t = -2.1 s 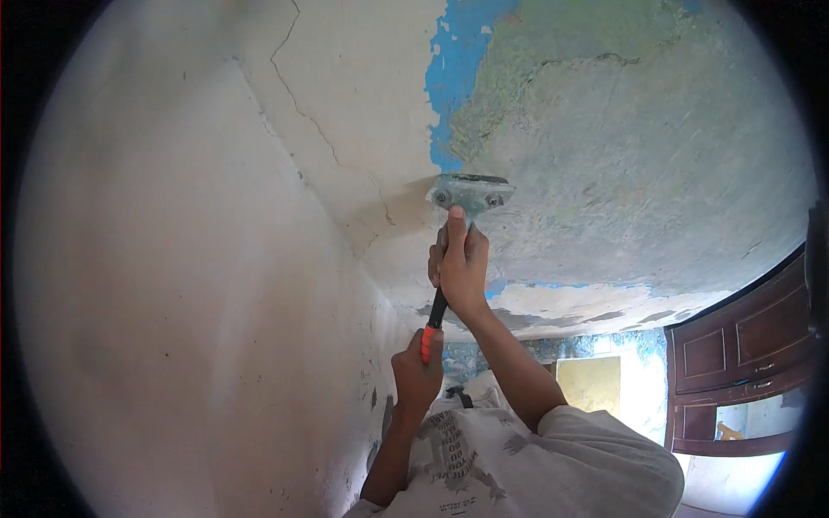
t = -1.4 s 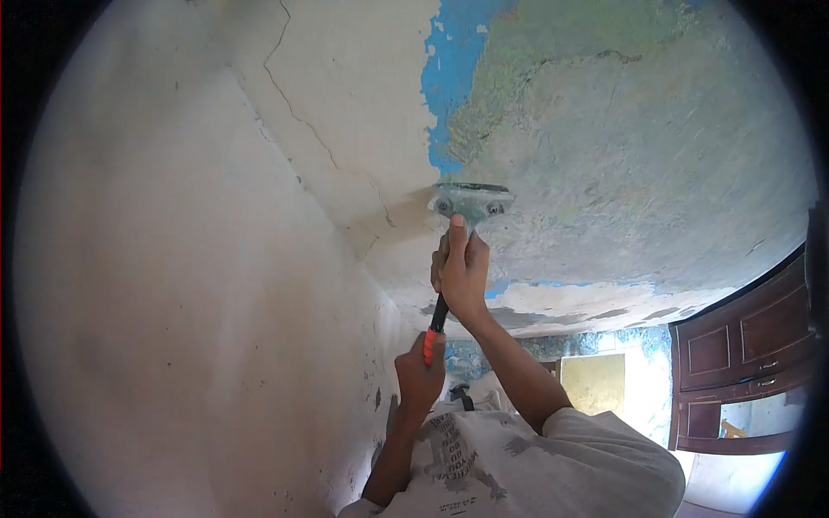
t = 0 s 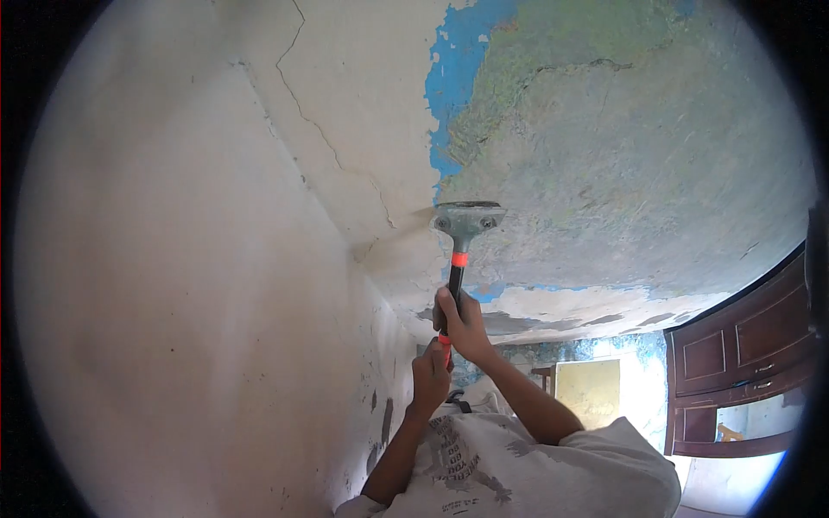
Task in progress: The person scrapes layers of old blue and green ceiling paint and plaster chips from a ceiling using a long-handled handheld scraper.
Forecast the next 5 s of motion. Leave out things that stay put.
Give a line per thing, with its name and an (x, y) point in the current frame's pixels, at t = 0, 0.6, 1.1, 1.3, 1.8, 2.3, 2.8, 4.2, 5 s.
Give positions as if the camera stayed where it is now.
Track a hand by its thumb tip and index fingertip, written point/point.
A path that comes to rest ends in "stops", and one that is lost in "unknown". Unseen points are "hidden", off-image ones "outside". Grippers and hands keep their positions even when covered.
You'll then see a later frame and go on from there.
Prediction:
metal scraper with black and orange handle: (465, 225) (455, 251) (456, 201) (464, 198) (473, 192) (471, 187) (482, 199) (495, 167) (489, 172)
left hand: (441, 342)/(448, 354) (471, 271)/(489, 280) (461, 225)/(499, 230) (465, 219)/(502, 230) (480, 213)/(508, 236) (477, 209)/(505, 236) (487, 217)/(511, 243) (507, 188)/(533, 198) (498, 185)/(529, 206)
right hand: (443, 287)/(444, 310) (494, 341)/(503, 331) (520, 340)/(531, 320) (526, 333)/(529, 304) (526, 335)/(527, 302) (522, 339)/(523, 303) (520, 347)/(523, 311) (563, 331)/(560, 291) (560, 337)/(557, 295)

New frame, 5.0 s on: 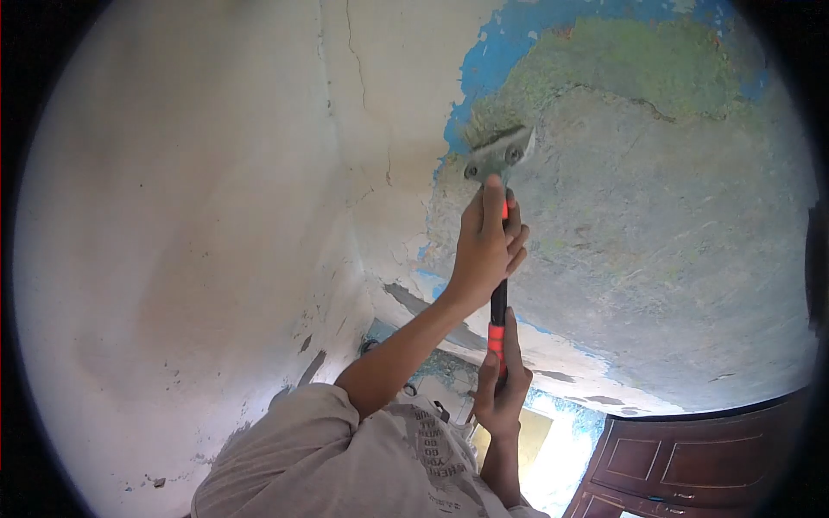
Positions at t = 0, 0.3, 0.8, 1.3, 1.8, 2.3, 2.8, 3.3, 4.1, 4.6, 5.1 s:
left hand: (493, 174)/(517, 210) (493, 171)/(517, 206) (487, 170)/(514, 209) (483, 172)/(510, 210) (481, 166)/(507, 206) (484, 169)/(511, 209) (479, 164)/(508, 204) (476, 159)/(501, 203) (484, 172)/(509, 211) (489, 178)/(514, 215) (475, 164)/(498, 203)
right hand: (495, 354)/(511, 313) (497, 354)/(514, 311) (488, 359)/(507, 317) (486, 358)/(504, 316) (485, 355)/(505, 312) (488, 359)/(507, 314) (490, 356)/(510, 312) (482, 355)/(502, 313) (487, 356)/(507, 314) (494, 357)/(515, 321) (474, 353)/(496, 314)

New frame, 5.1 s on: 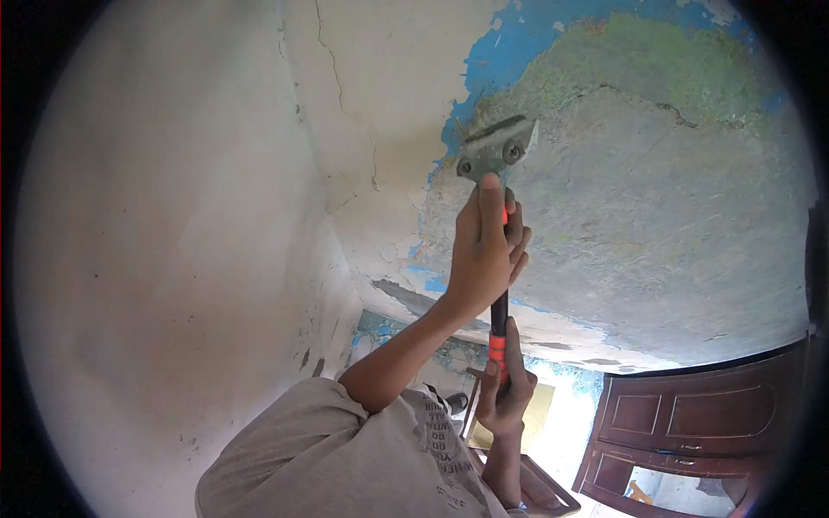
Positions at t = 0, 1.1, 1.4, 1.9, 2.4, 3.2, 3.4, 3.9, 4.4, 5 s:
metal scraper with black and orange handle: (490, 158) (491, 155) (489, 161) (488, 152) (486, 149) (486, 146) (483, 144) (487, 148) (480, 138) (493, 150)
left hand: (489, 176)/(513, 215) (496, 174)/(513, 216) (495, 178)/(513, 220) (491, 168)/(511, 215) (490, 170)/(510, 215) (489, 164)/(509, 210) (490, 162)/(508, 208) (491, 164)/(508, 211) (484, 154)/(502, 201) (498, 163)/(510, 211)
right hand: (494, 364)/(512, 322) (482, 363)/(506, 320) (485, 365)/(507, 321) (482, 367)/(505, 321) (483, 367)/(504, 321) (484, 360)/(504, 316) (484, 360)/(503, 317) (482, 361)/(500, 316) stops

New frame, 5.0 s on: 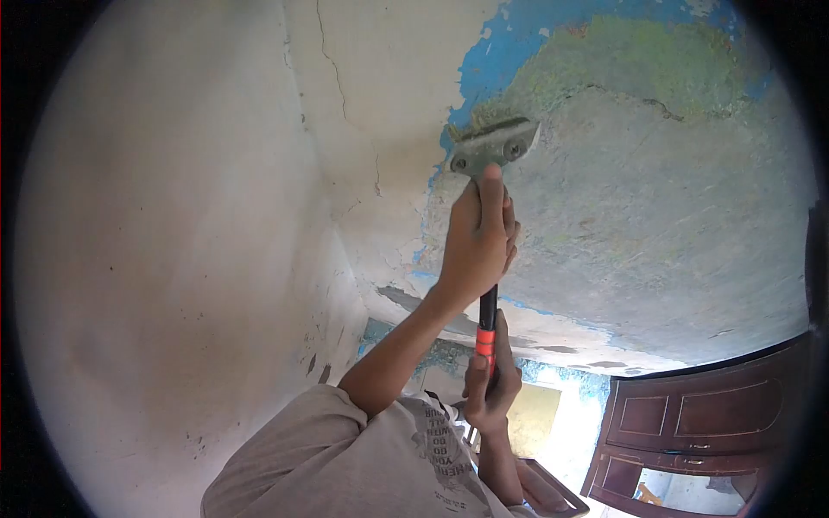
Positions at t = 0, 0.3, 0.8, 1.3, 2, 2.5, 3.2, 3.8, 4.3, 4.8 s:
left hand: (492, 164)/(506, 209) (494, 168)/(509, 215) (496, 162)/(509, 212) (504, 171)/(515, 217) (492, 161)/(503, 208) (492, 165)/(504, 210) (500, 168)/(506, 214) (497, 166)/(502, 211) (502, 156)/(509, 204) (510, 160)/(513, 207)

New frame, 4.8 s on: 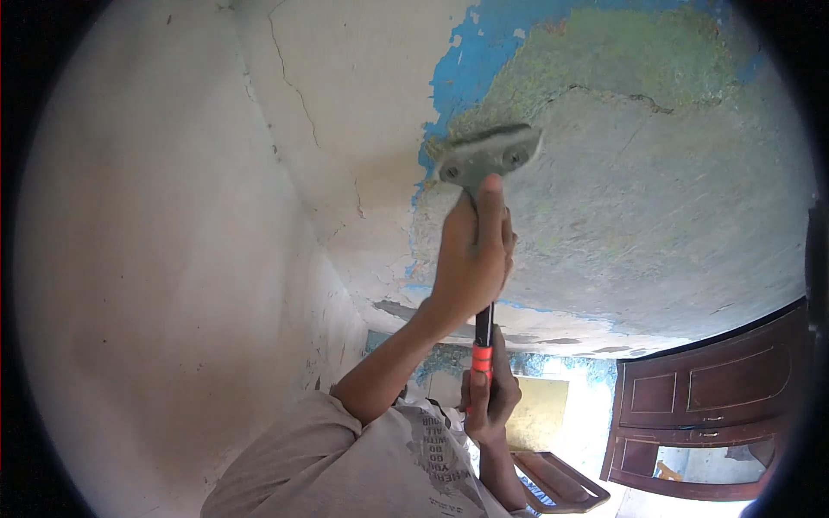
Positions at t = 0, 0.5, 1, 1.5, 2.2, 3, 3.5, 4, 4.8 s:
metal scraper with black and orange handle: (483, 162) (482, 157) (480, 149) (488, 160) (476, 160) (474, 156) (469, 156) (470, 167) (466, 154)
left hand: (493, 176)/(501, 223) (491, 171)/(502, 219) (491, 167)/(501, 216) (497, 175)/(505, 224) (485, 172)/(496, 221) (484, 173)/(493, 223) (482, 177)/(489, 223) (480, 178)/(487, 226) (476, 165)/(486, 218)
right hand: (479, 372)/(498, 327) (477, 377)/(498, 334) (476, 370)/(497, 326) (476, 375)/(500, 331) (472, 371)/(493, 328) (473, 370)/(492, 326) (464, 370)/(483, 327) stops

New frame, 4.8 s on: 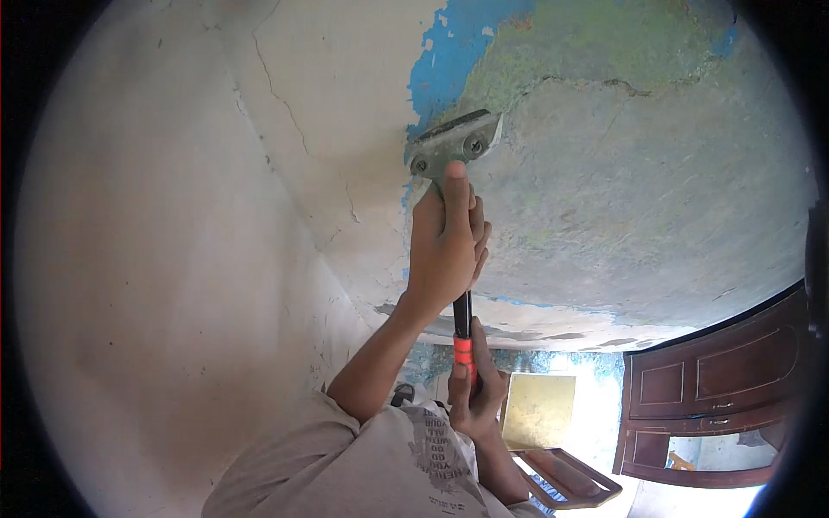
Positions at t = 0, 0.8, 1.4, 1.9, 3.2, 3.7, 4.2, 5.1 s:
metal scraper with black and orange handle: (448, 153) (457, 159) (461, 151) (461, 153) (465, 181) (461, 183) (434, 151) (458, 185)
left hand: (455, 161)/(470, 212) (465, 169)/(476, 216) (471, 166)/(482, 215) (469, 165)/(480, 215) (462, 216)/(490, 237) (475, 232)/(499, 255) (448, 201)/(483, 228) (474, 225)/(497, 254)
right hand: (461, 364)/(476, 321) (466, 367)/(482, 325) (466, 366)/(486, 321) (469, 367)/(489, 322) (484, 369)/(495, 331) (510, 361)/(519, 318) (509, 349)/(514, 303) (512, 360)/(513, 322)

